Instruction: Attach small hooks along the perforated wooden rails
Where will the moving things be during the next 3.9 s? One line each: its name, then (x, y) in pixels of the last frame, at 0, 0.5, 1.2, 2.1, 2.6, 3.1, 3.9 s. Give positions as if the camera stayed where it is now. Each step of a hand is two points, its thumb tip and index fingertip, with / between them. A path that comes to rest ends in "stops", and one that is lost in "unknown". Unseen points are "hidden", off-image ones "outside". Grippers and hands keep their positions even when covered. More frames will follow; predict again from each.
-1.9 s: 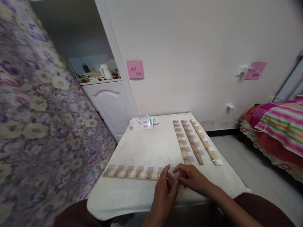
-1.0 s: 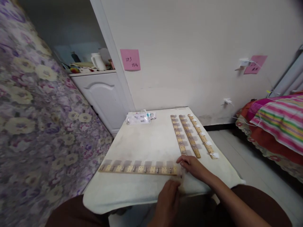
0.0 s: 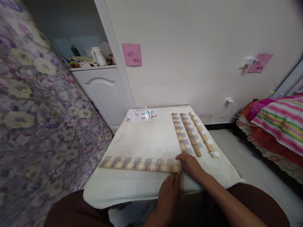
perforated wooden rail: (141, 166) (141, 166) (141, 166) (141, 166) (141, 166) (141, 166) (131, 171)
left hand: (174, 189)/(180, 173) (174, 188)/(179, 174) (175, 188)/(179, 174) (175, 187)/(179, 173) (175, 186)/(179, 173) (174, 187)/(179, 172) (125, 189)/(125, 192)
right hand: (182, 161)/(176, 159) (181, 160)/(175, 159) (182, 160)/(175, 159) (182, 165)/(176, 159) (182, 165)/(177, 159) (184, 155)/(180, 153) (166, 162)/(164, 163)

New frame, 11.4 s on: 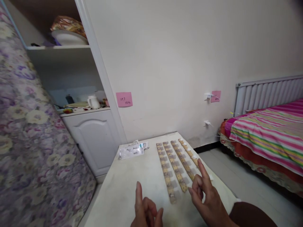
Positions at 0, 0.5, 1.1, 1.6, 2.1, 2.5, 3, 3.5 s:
right hand: (192, 186)/(200, 162) (193, 188)/(200, 161) (190, 190)/(190, 170) (179, 211)/(177, 207) (177, 205)/(177, 200) (174, 201)/(177, 203) (175, 198)/(178, 202) (175, 201)/(179, 203)

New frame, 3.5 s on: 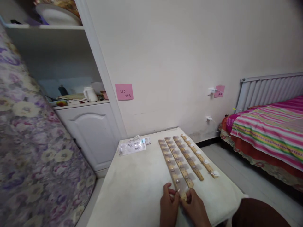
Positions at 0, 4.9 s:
perforated wooden rail: (171, 166) (108, 207)
left hand: (177, 192)/(172, 185) (112, 225)/(106, 205)

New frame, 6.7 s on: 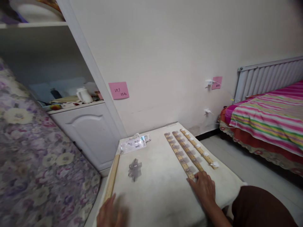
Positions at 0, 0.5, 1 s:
left hand: (120, 209)/(116, 197) (171, 211)/(169, 195) (179, 204)/(178, 190)
right hand: (191, 178)/(196, 179) (192, 174)/(196, 175) (191, 170)/(191, 171)

